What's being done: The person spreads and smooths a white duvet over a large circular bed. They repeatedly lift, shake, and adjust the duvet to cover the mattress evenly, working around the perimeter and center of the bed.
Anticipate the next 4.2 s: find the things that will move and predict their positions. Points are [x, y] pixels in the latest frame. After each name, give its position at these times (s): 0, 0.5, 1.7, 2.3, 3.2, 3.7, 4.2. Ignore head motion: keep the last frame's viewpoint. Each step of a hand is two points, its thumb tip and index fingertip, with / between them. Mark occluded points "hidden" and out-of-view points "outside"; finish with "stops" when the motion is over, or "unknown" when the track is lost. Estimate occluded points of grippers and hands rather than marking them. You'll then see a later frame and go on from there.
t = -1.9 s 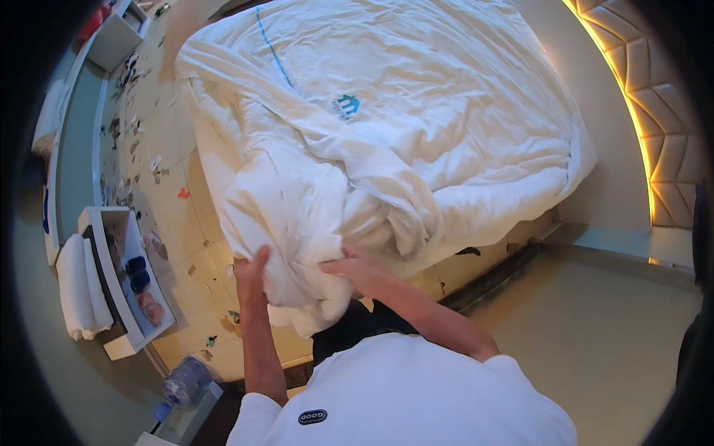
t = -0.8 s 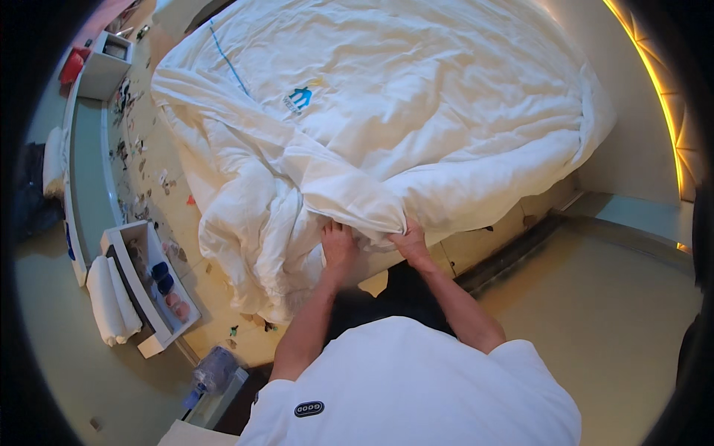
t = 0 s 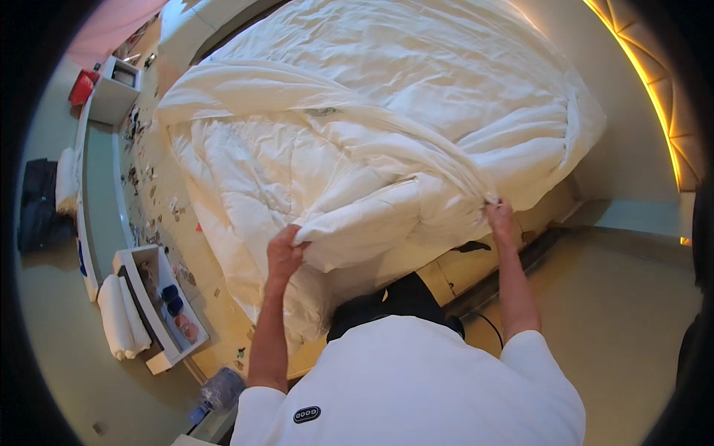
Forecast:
white duvet cover: [385, 100] [400, 108] [432, 96] [423, 107] [428, 90] [428, 74] [459, 74]
white quilted duvet insert: [273, 195] [280, 194] [335, 164] [327, 171] [322, 177] [370, 162] [364, 157]
left hand: [308, 241]/[302, 231] [368, 235]/[357, 204] [401, 181]/[399, 168] [437, 193]/[430, 189] [428, 202]/[418, 195] [414, 209]/[410, 203] [453, 169]/[438, 148]
right hand: [486, 201]/[494, 200] [430, 228]/[465, 208] [526, 178]/[533, 176] [423, 222]/[420, 214] [458, 183]/[463, 169] [514, 115]/[516, 116] [477, 168]/[478, 159]

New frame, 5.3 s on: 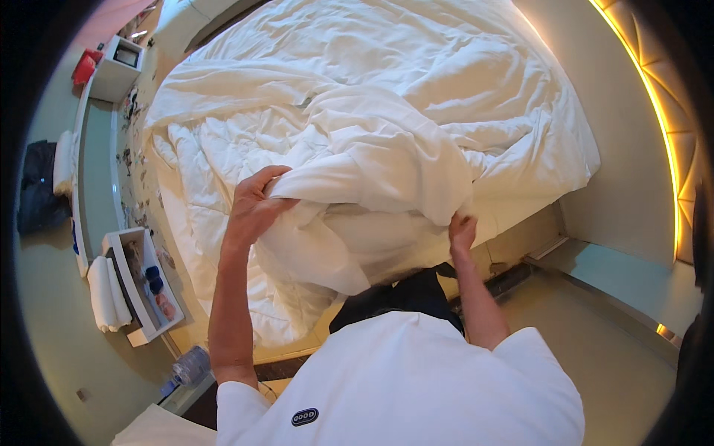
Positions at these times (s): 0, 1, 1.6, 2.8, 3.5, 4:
white duvet cover: [390, 95] [403, 116] [411, 109] [408, 101] [446, 77] [415, 50]
white quilted duvet insert: [257, 212] [280, 210] [287, 202] [260, 197] [307, 177] [321, 164]
left hand: [295, 199]/[293, 173] [296, 193]/[295, 174] [280, 115]/[283, 103] [317, 227]/[316, 215] [423, 221]/[409, 211] [370, 229]/[374, 208]
right hand: [457, 213]/[462, 217] [482, 237]/[485, 239] [382, 248]/[387, 247] [484, 186]/[489, 187] [458, 165]/[461, 159] [502, 131]/[496, 127]

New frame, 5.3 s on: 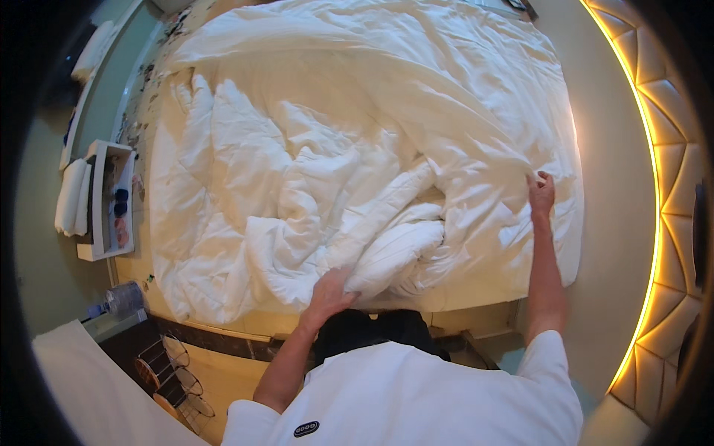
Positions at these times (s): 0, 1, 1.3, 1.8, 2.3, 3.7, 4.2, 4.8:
white duvet cover: [430, 84] [483, 151] [484, 152] [473, 154] [458, 155] [470, 126] [460, 109] [489, 117]
white quilted duvet insert: [284, 201] [343, 172] [342, 168] [325, 168] [324, 170] [308, 150] [303, 165] [367, 187]
left hand: [355, 291]/[352, 266] [403, 209]/[414, 196] [384, 179]/[389, 165] [395, 263]/[407, 243] [316, 171]/[335, 165] [268, 213]/[279, 203] [383, 231]/[386, 213] [315, 258]/[325, 243]
right hand: [528, 174]/[537, 174] [415, 253]/[421, 242] [441, 256]/[453, 244] [400, 262]/[405, 249] [455, 276]/[461, 270] [435, 246]/[446, 234] [428, 217]/[445, 202] [511, 215]/[508, 206]

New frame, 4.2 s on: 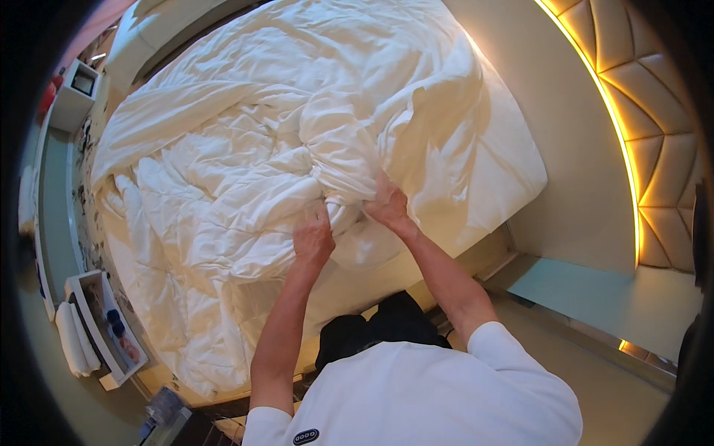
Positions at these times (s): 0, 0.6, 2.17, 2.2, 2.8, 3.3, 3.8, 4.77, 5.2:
white duvet cover: [340, 84] [369, 76] [321, 99] [319, 100] [351, 74] [369, 87] [380, 91] [391, 79] [379, 86]
white quilted duvet insert: [229, 212] [269, 208] [230, 252] [230, 254] [250, 212] [268, 199] [284, 198] [322, 197] [315, 202]
left hand: [329, 232]/[322, 215] [262, 291]/[262, 273] [377, 269]/[375, 262] [377, 268]/[375, 261] [341, 232]/[340, 219] [373, 220]/[362, 200] [399, 204]/[378, 188] [439, 242]/[442, 221] [424, 267]/[425, 246]
right hand: [363, 198]/[372, 176] [442, 153]/[435, 146] [350, 237]/[343, 223] [349, 237]/[342, 221] [475, 112]/[470, 110] [459, 165]/[465, 160] [400, 207]/[394, 205] [457, 171]/[455, 167] [480, 178]/[485, 167]

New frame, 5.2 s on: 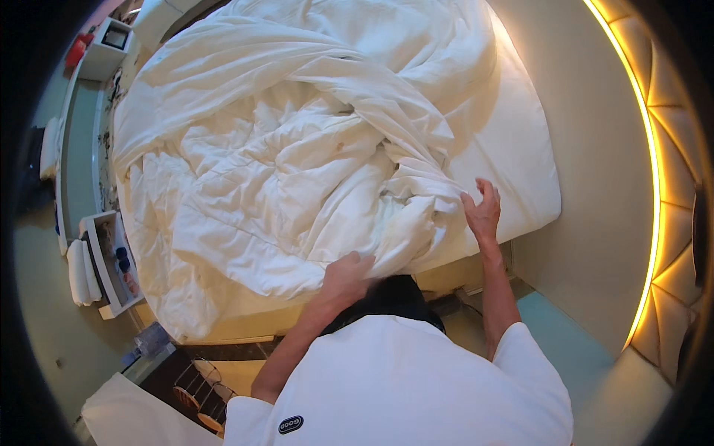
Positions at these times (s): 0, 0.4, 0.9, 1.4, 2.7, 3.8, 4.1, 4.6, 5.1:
white duvet cover: [363, 72] [363, 72] [373, 78] [362, 77] [373, 89] [383, 94] [378, 93] [357, 98] [344, 95]
white quilted duvet insert: [268, 195] [269, 193] [251, 196] [246, 185] [238, 192] stops
left hand: [365, 281]/[370, 260] [375, 271]/[384, 254] [142, 256]/[138, 248] [188, 260]/[176, 257] [398, 239]/[395, 227] [425, 220]/[422, 222] [395, 215]/[393, 216] [419, 257]/[416, 250] [399, 268]/[405, 262]
right hand: [466, 194]/[476, 182] [437, 192]/[430, 178] [510, 181]/[501, 179] [470, 191]/[471, 193] [459, 192]/[459, 203] [437, 220]/[438, 215] [457, 233]/[446, 233] [452, 244]/[439, 245] [462, 244]/[467, 240]

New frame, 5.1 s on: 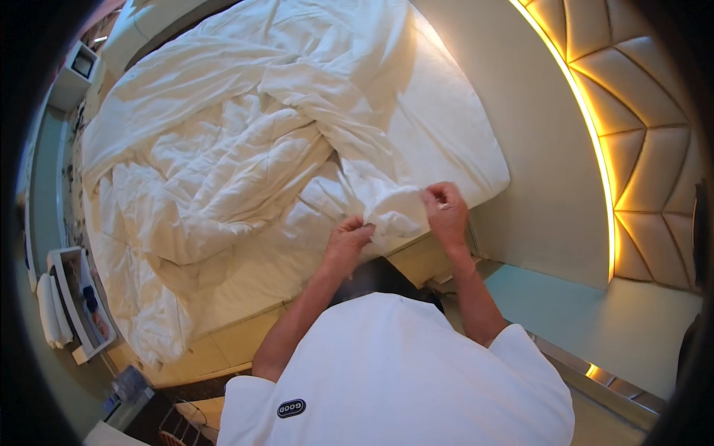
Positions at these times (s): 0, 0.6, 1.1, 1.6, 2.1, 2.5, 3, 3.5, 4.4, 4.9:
white duvet cover: [312, 78] [341, 61] [363, 70] [383, 62] [364, 75] [348, 78] [350, 77] [342, 82] [348, 88] [341, 88]
left hand: [372, 226]/[377, 219] [393, 194]/[400, 188] [421, 185]/[421, 182] [431, 185]/[426, 179] [440, 211]/[441, 209] [417, 205]/[418, 204] [418, 202]/[419, 201] [395, 200]/[395, 199] [435, 213]/[449, 200] [411, 219]/[415, 214]
right hand: [425, 193]/[429, 189] [429, 173]/[431, 172] [427, 189]/[422, 183] [470, 157]/[478, 165] [463, 179]/[465, 186] [456, 173]/[457, 182] [438, 202]/[436, 209] [446, 193]/[444, 198] [444, 220]/[444, 218] [434, 215]/[434, 215]

